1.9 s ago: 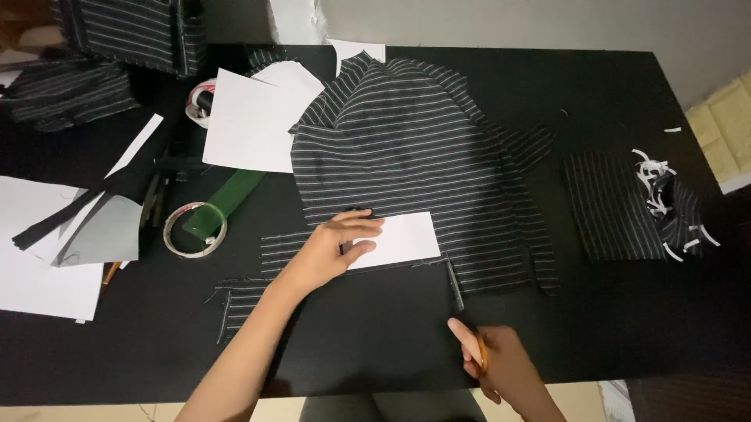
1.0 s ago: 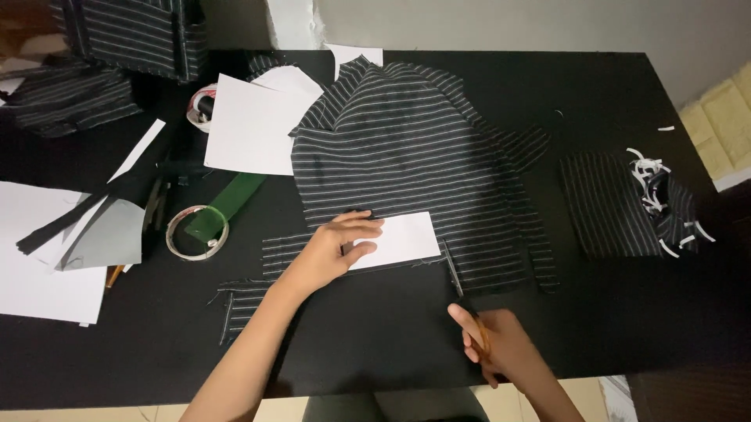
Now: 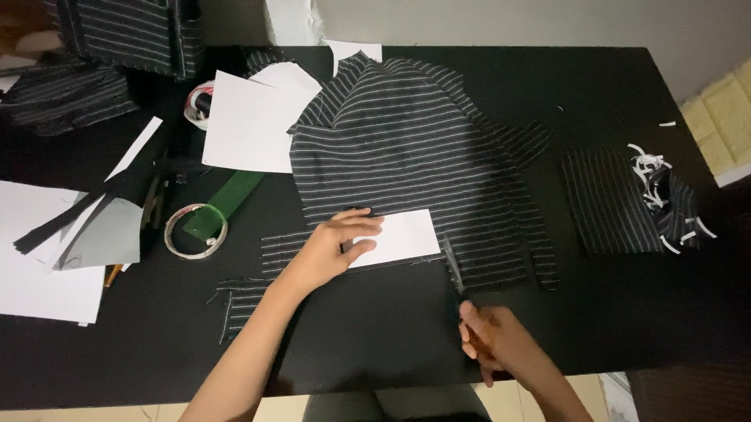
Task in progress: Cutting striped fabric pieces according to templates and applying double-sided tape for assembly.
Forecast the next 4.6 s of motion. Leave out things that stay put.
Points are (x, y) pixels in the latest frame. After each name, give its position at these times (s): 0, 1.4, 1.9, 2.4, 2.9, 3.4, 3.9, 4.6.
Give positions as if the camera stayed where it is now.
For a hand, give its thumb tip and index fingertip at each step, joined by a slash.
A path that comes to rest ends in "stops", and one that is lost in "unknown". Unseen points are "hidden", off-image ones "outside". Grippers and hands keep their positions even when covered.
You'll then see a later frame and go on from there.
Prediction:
orange-handled scissors: (461, 293) (454, 283) (451, 271) (453, 272) (451, 263) (452, 262) (450, 253) (449, 255)
right hand: (459, 304)/(464, 340) (447, 289)/(457, 329) (441, 283)/(458, 322) (438, 285)/(461, 319) (440, 270)/(456, 310) (443, 272)/(454, 303) (437, 258)/(450, 294) (443, 260)/(452, 293)

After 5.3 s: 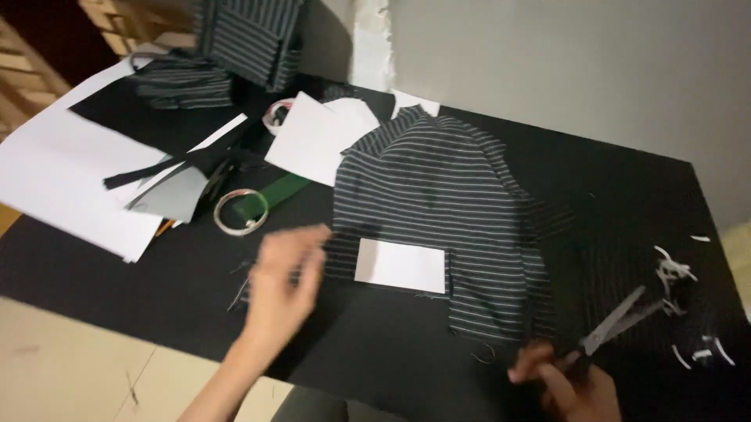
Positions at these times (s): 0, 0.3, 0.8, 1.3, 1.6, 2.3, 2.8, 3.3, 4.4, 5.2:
orange-handled scissors: (587, 348) (485, 334) (356, 359) (332, 328) (331, 322) (331, 320) (333, 320) (330, 317) (335, 303) (335, 289)
left hand: (317, 254)/(327, 234) (318, 294)/(319, 278) (327, 269)/(310, 282) (321, 274)/(323, 270) (315, 271)/(320, 270) (315, 273)/(320, 271) (316, 273)/(321, 271) (315, 272)/(319, 271) (316, 272)/(314, 271) (314, 272)/(312, 272)
right hand: (541, 362)/(523, 366) (501, 352)/(456, 384) (360, 363)/(341, 413) (328, 333)/(314, 384) (321, 330)/(309, 374) (320, 328)/(313, 367) (319, 329)/(317, 368) (323, 322)/(316, 368) (322, 309)/(321, 347) (324, 294)/(321, 334)

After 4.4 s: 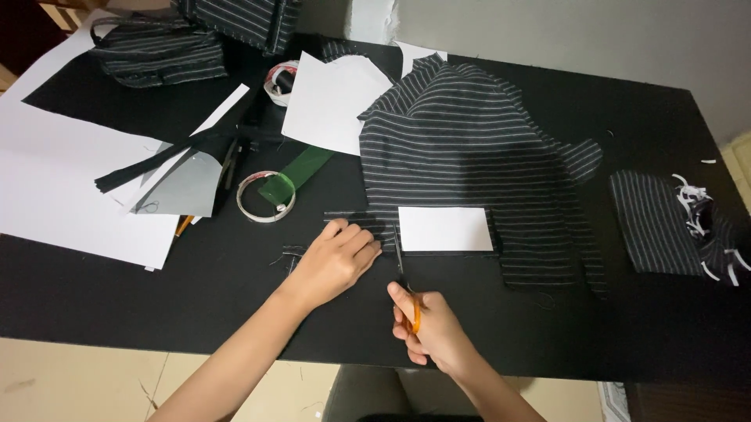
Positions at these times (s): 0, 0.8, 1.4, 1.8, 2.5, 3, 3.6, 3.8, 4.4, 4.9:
orange-handled scissors: (402, 277) (401, 262) (401, 251) (402, 251) (408, 239) (532, 311) (579, 233) (551, 237) (600, 219) (557, 281)
large black striped fabric: (466, 168) (466, 168) (466, 168) (466, 168) (466, 168) (466, 168) (466, 168) (466, 168) (466, 168) (471, 187)
small white rectangular paper template: (445, 229) (445, 229) (445, 229) (445, 229) (445, 229) (445, 229) (448, 231) (451, 237) (458, 283) (391, 289)
left hand: (378, 247)/(375, 247) (377, 248)/(374, 248) (377, 251)/(370, 252) (380, 247)/(377, 246) (378, 244)/(375, 242) (416, 254)/(415, 247) (490, 275)/(472, 227) (495, 281)/(478, 231) (503, 261)/(480, 218) (433, 192)/(414, 155)
right hand: (390, 285)/(397, 323) (391, 269)/(395, 310) (398, 249)/(395, 292) (391, 253)/(399, 292) (405, 237)/(397, 286) (540, 335)/(532, 364) (599, 240)/(588, 287) (570, 258)/(564, 288) (576, 239)/(558, 237) (527, 298)/(502, 307)

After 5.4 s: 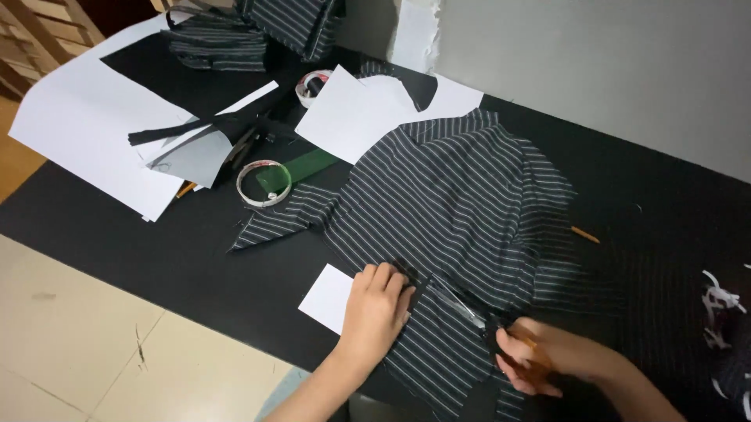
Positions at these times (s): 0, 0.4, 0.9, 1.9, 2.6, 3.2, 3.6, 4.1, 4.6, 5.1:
orange-handled scissors: (483, 324) (479, 299) (483, 287) (480, 291) (478, 290) (472, 293) (468, 293) (461, 286) (459, 287) (449, 278)
right hand: (487, 335)/(512, 377) (487, 304)/(510, 345) (497, 300)/(522, 319) (502, 304)/(526, 323) (492, 303)/(509, 322) (484, 316)/(505, 329) (477, 320)/(496, 332) (472, 301)/(492, 323) (467, 307)/(491, 324) (456, 300)/(480, 318)

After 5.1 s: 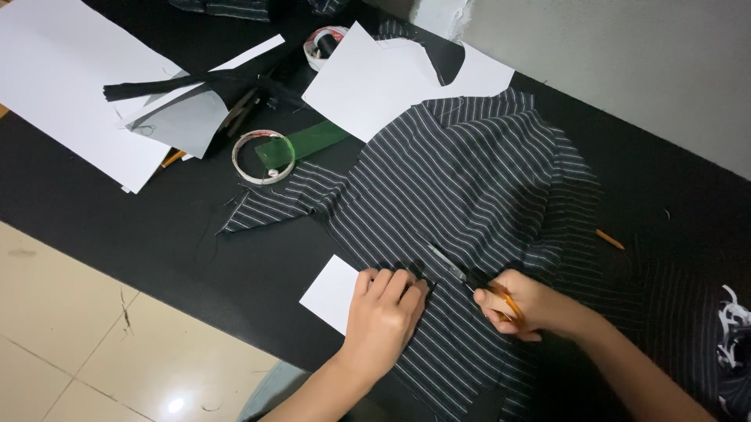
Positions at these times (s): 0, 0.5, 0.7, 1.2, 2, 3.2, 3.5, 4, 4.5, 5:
orange-handled scissors: (467, 279) (465, 278) (461, 278) (453, 267) (446, 259) (435, 251) (432, 250) (426, 240) (421, 233) (414, 228)
right hand: (473, 304)/(499, 326) (475, 306)/(498, 323) (471, 305)/(494, 324) (459, 289)/(478, 311) (451, 288)/(473, 303) (439, 278)/(464, 296) (429, 271)/(460, 295) (424, 261)/(456, 282) (412, 250)/(449, 273) (407, 244)/(445, 268)

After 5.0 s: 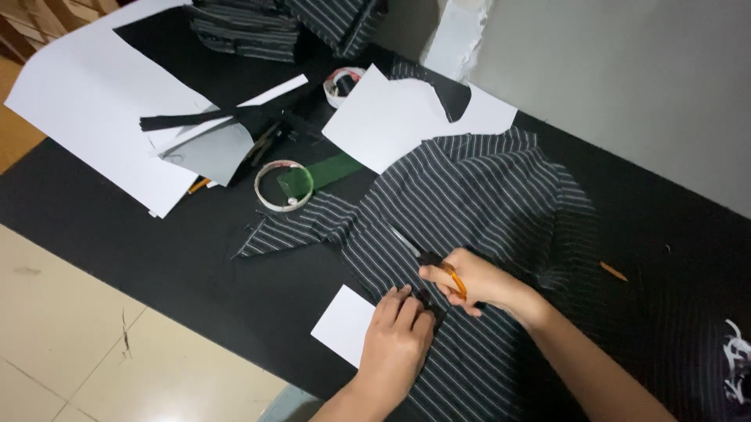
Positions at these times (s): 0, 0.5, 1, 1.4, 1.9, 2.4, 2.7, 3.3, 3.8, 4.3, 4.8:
orange-handled scissors: (421, 256) (447, 274) (572, 405) outside (611, 421) stops
large black striped fabric: (468, 246) (468, 246) (468, 246) (468, 246) (468, 246) (497, 215) (507, 215) (579, 146) (553, 152) (562, 177) (562, 177)
small white rectangular paper template: (354, 327) (354, 327) (354, 327) (354, 327) (354, 327) (354, 327) (354, 327) (354, 327) (354, 327) (354, 327) (377, 352)
small striped fabric rectangle: hidden hidden (372, 287) (410, 296) (391, 311) (370, 303) (372, 301) (375, 308) (364, 298) (402, 285) (415, 304)
left hand: (433, 316)/(426, 317) (432, 319)/(424, 320) (323, 269)/(332, 271) (372, 317)/(374, 313) (401, 325)/(400, 277) (389, 342)/(388, 294) (387, 339)/(380, 289) (384, 338)/(376, 293) (380, 322)/(359, 272) (416, 300)/(386, 252) outside/(385, 390)
right hand: (415, 271)/(452, 295) (443, 294)/(476, 320) outside outside (480, 336)/(504, 302) (418, 201)/(430, 175) (456, 204)/(476, 170) outside (536, 193)/(552, 156) (457, 319)/(460, 271) (443, 365)/(428, 334)

